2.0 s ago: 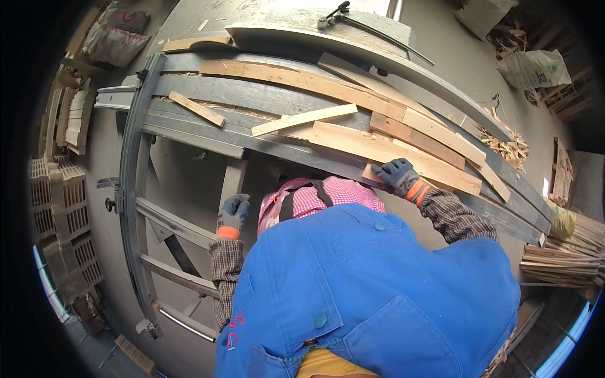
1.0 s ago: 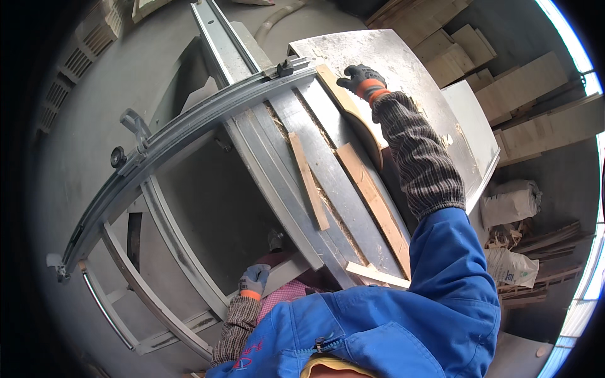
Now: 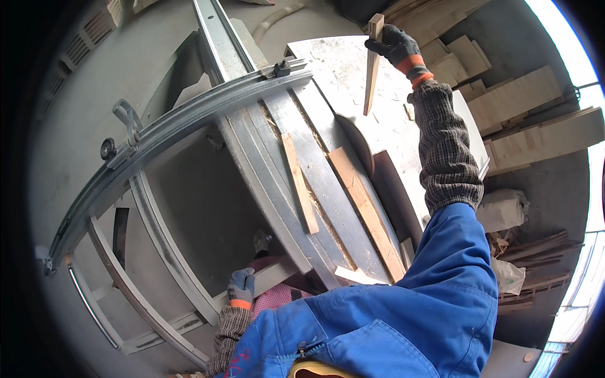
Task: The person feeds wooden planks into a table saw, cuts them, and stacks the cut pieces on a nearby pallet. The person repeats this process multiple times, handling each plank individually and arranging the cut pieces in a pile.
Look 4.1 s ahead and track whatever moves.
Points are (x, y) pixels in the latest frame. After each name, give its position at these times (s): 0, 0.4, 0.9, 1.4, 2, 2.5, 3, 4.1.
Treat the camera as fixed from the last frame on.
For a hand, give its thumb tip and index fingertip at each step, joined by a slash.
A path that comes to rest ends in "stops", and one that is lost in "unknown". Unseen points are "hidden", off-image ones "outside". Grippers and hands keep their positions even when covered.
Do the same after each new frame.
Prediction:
cut wooden plank: (372, 64) (402, 167) (285, 373) outside outside outside outside outside
metal sliding saw table with frame: (269, 189) (282, 213) (282, 213) (282, 213) hidden hidden hidden hidden
left hand: (252, 277)/(251, 272) (259, 325)/(238, 324) (280, 370)/(261, 371) outside outside (329, 377)/(334, 374) outside outside
right hand: (367, 45)/(378, 35) (470, 139)/(463, 108) (298, 310)/(277, 297) outside outside outside outside outside

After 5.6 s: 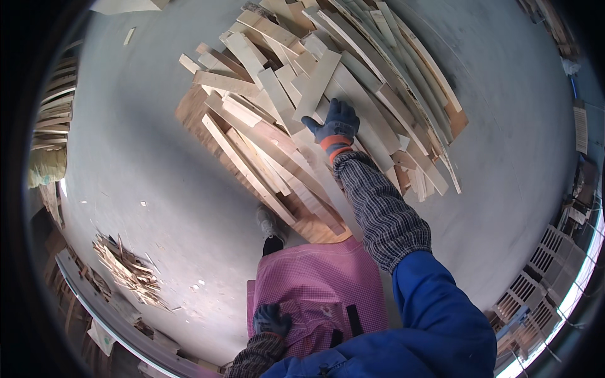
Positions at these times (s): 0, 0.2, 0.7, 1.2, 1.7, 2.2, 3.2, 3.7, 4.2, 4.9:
short pale wooden slat: (318, 85) (319, 77) (337, 120) (334, 117) (314, 90) (307, 84) (317, 86) (317, 86) (312, 87) (256, 167)
right hand: (306, 119)/(335, 96) (301, 100)/(329, 76) (339, 153)/(358, 128) (341, 150)/(356, 126) (331, 121)/(340, 94) (323, 119)/(330, 91) (315, 191)/(311, 175) (317, 191)/(312, 176) (335, 115)/(342, 87) (269, 194)/(275, 175)

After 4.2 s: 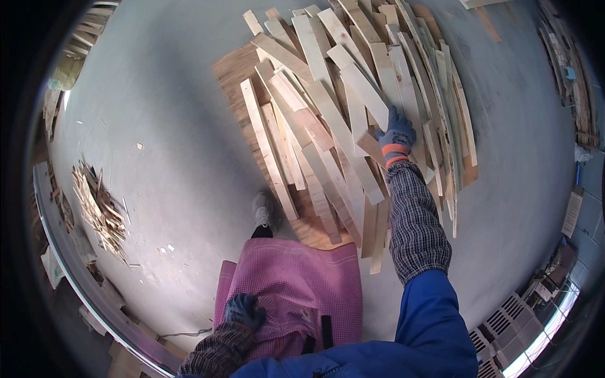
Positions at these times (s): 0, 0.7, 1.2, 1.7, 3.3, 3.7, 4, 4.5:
short pale wooden slat: (366, 96) (282, 151) (269, 119) stops
small narrow wooden slat: hidden hidden hidden (300, 173) (310, 212) (306, 205) (312, 214) (312, 214)
right hand: (378, 131)/(394, 108) (286, 183)/(299, 166) (267, 165)/(273, 143) (280, 197)/(279, 193) (314, 238)/(317, 235) (310, 228)/(314, 221) (374, 175)/(388, 164) (365, 173)/(376, 153)

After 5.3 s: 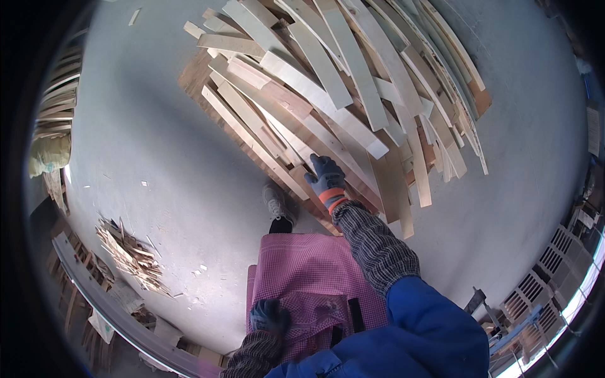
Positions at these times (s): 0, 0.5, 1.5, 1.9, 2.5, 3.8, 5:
cut wooden plank: (389, 57) (389, 57) (389, 57) (389, 57) (389, 57) (389, 57) (379, 35)
short pale wooden slat: (320, 65) (313, 61) (318, 192) (314, 191) (317, 192) (318, 199) (318, 199)
medium pale wooden plank: (354, 62) (354, 62) (354, 62) (354, 62) (354, 62) (345, 39) (319, 86)
right hand: (308, 176)/(314, 156) (322, 105)/(334, 83) (329, 229)/(337, 211) (320, 220)/(335, 206) (326, 222)/(338, 210) (362, 101)/(380, 87) (389, 93)/(405, 75)

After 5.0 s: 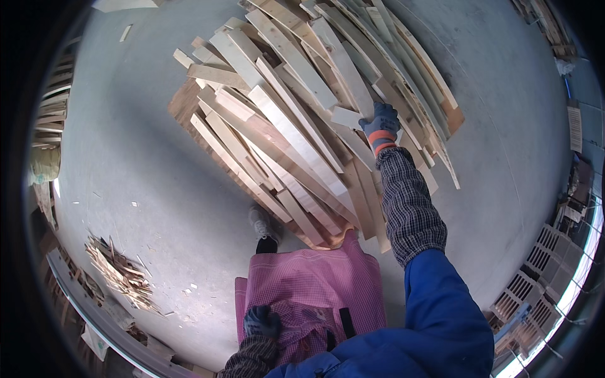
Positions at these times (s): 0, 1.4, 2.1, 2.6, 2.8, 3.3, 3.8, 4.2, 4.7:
short tan wooden block: hidden (390, 100) (373, 118) (258, 174) (236, 162) (216, 136) (216, 136) (216, 136) hidden
left hand: (275, 315)/(267, 310) (279, 315)/(272, 310) (281, 317)/(275, 312) (281, 318)/(274, 314) (279, 320)/(273, 315) (270, 318)/(263, 313) (247, 298)/(239, 288) (175, 290)/(168, 281) (185, 251)/(181, 236)
right hand: (360, 121)/(376, 104) (396, 127)/(408, 113) (372, 153)/(385, 143) (279, 199)/(284, 187) (257, 185)/(262, 172) (253, 166)/(251, 152) (349, 237)/(359, 235) (331, 287)/(332, 285) outside/(315, 377)

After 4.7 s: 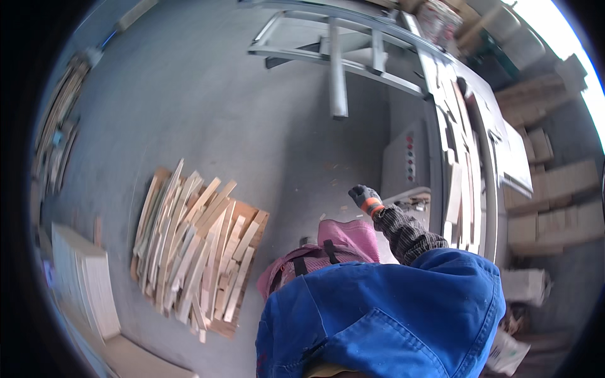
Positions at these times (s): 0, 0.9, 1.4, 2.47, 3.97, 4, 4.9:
long wooden plank: hidden (475, 182) (475, 182) (475, 182) (469, 212) (467, 212) (485, 144)
metal sliding saw table with frame: (437, 85) (464, 106) (474, 106) (443, 93) (434, 98) (433, 97) (467, 89)
left hand: (270, 312)/(265, 315) (279, 181)/(269, 175) (311, 128)/(302, 114) (353, 116)/(339, 101) (366, 107)/(358, 96) (366, 106)/(359, 96) (475, 137)/(471, 138)
right hand: (351, 191)/(353, 190) (441, 261)/(440, 262) (438, 270)/(437, 271) (475, 234)/(481, 237) (471, 201)/(478, 203) (470, 201)/(477, 202) (486, 144)/(495, 140)

